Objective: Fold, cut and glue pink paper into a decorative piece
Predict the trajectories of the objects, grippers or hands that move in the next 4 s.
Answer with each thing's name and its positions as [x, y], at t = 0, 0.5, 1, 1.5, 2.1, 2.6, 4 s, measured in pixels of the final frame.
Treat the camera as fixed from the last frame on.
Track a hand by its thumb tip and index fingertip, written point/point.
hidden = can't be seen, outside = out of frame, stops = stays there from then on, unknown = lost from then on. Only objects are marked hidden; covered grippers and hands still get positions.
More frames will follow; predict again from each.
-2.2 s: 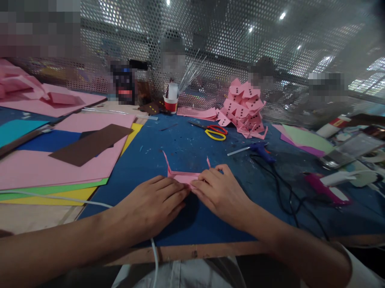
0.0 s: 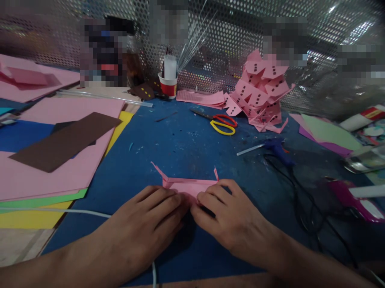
folded pink paper piece: [190, 190] [190, 191] [192, 193] [195, 193] [198, 193] [196, 192] [192, 192]
left hand: [181, 220]/[186, 214] [180, 220]/[185, 214] [179, 219]/[186, 212] [186, 205]/[185, 208] [188, 197]/[186, 199] [180, 197]/[186, 197] [172, 202]/[184, 206]
right hand: [201, 216]/[193, 210] [202, 217]/[196, 213] [210, 218]/[212, 221] [206, 203]/[209, 206] [206, 201]/[208, 202] [204, 200]/[208, 200] [201, 212]/[197, 208]

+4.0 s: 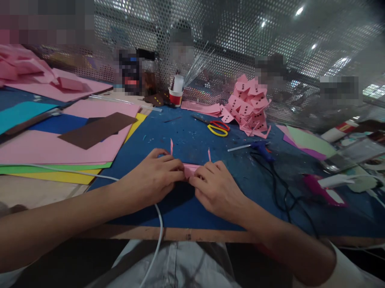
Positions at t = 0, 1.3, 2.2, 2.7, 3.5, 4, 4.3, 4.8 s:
folded pink paper piece: [190, 171] [192, 173] [194, 180] [183, 177] [174, 149] [172, 144] [173, 141] [178, 143]
red and yellow scissors: [214, 126] [214, 126] [214, 126] [214, 126] [214, 126] [213, 127] [222, 126] [211, 137]
left hand: [174, 176]/[183, 182] [172, 178]/[176, 184] [174, 141]/[177, 141] [184, 187]/[184, 180] [178, 156]/[170, 156] [176, 150]/[169, 151] [174, 150]/[169, 150] [181, 151]/[173, 152]
right hand: [196, 186]/[193, 185] [211, 176]/[212, 182] [210, 154]/[205, 157] [197, 146]/[190, 148] [217, 128]/[217, 124] [215, 130]/[218, 125] [217, 132]/[220, 133] [191, 143]/[199, 144]

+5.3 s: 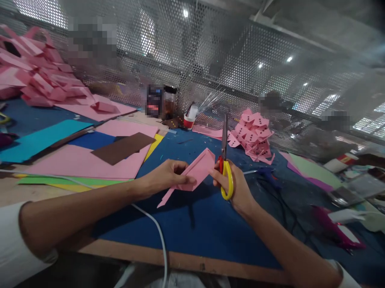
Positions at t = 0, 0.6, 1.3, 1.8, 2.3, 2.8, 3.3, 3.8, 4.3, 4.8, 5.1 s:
folded pink paper piece: [197, 170] [189, 155] [184, 149] [189, 154] [190, 158] stops
red and yellow scissors: [225, 166] [220, 170] [218, 183] [217, 188] [214, 189] stops
left hand: [198, 182]/[192, 181] [188, 165]/[184, 166] [186, 158]/[184, 160] [189, 163]/[185, 165] [188, 166]/[189, 167] [188, 167]/[186, 169] stops
right hand: [209, 168]/[214, 167] [215, 181]/[213, 172] [216, 188]/[223, 192] [214, 192]/[223, 197] [214, 195]/[222, 199] [215, 196]/[221, 199] stops

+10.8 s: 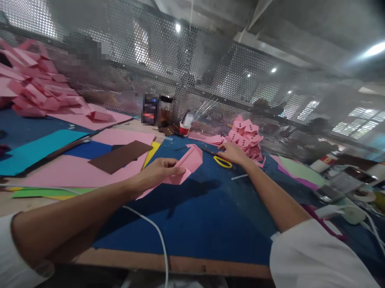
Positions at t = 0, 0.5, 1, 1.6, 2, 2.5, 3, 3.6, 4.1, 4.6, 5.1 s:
folded pink paper piece: [186, 165] [190, 176] [193, 185] [191, 185] [192, 186] [190, 187] [190, 188] [193, 194] stops
left hand: [187, 170]/[180, 174] [192, 182]/[190, 183] [196, 191]/[192, 191] [195, 191]/[191, 191] [195, 190]/[193, 190] [196, 193]/[192, 190] [195, 193]/[192, 190] [189, 189]/[194, 189] [188, 194]/[193, 198] [186, 197]/[193, 201] [186, 199]/[195, 201]
right hand: [218, 154]/[219, 152] [207, 190]/[202, 186] [204, 193]/[201, 191] [203, 192]/[201, 191] [203, 192]/[199, 192] [202, 192]/[199, 191] [201, 190]/[200, 193] [202, 196]/[201, 197] [202, 195]/[202, 197] stops

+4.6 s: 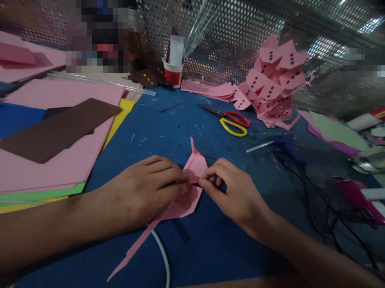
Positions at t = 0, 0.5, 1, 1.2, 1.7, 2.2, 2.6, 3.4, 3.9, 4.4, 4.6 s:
left hand: [177, 191]/[189, 194] [177, 194]/[191, 193] [176, 195]/[193, 197] [175, 195]/[190, 196] [179, 194]/[192, 191] [181, 191]/[189, 190] [180, 193]/[190, 190] [176, 192]/[186, 192] [175, 193]/[189, 192] [173, 195]/[187, 194] [171, 196]/[189, 193]
right hand: [203, 180]/[205, 184] [203, 178]/[205, 182] [203, 178]/[205, 182] [204, 178]/[205, 182] [205, 178]/[206, 181] [205, 177]/[206, 180] [201, 180]/[203, 176] [210, 179]/[204, 171] [203, 177]/[205, 169] [212, 177]/[206, 169] [210, 176]/[208, 176]

